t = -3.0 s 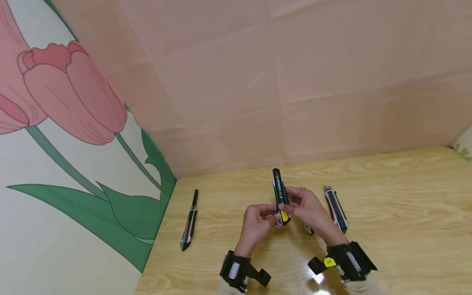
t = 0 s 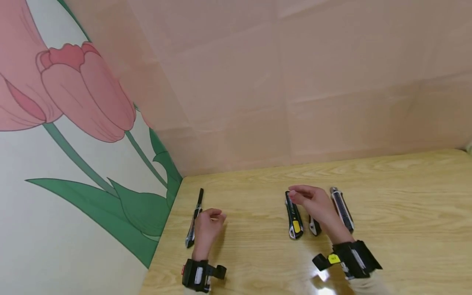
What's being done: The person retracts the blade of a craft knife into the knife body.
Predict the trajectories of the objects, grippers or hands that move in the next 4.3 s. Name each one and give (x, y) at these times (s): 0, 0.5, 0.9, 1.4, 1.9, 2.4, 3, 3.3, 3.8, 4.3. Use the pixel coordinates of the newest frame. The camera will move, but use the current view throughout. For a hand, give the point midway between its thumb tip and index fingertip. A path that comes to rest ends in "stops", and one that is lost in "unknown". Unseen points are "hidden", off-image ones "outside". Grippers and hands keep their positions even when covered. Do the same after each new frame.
silver and black craft knife: (195, 221) (197, 219) (197, 220) (198, 220) (212, 213) (236, 204) (262, 205) (266, 203) (273, 206) (278, 209)
left hand: (236, 214) (211, 225) (208, 227) (210, 228) (223, 221) (248, 210) (273, 212) (279, 211) (286, 212) (289, 215)
right hand: (302, 189) (297, 188) (292, 188) (290, 192) (286, 194) (280, 198) (283, 194) (286, 190) (288, 189) (290, 189)

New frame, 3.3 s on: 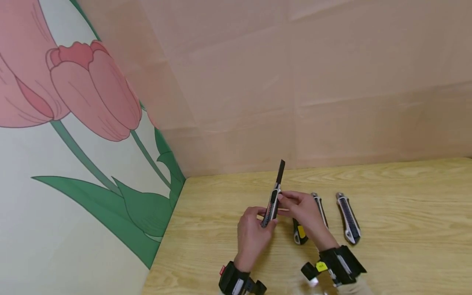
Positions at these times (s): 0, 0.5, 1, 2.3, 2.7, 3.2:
silver and black craft knife: (271, 206) (278, 210) (283, 212) (287, 209) stops
left hand: (284, 215) (291, 216) (293, 219) (297, 221) stops

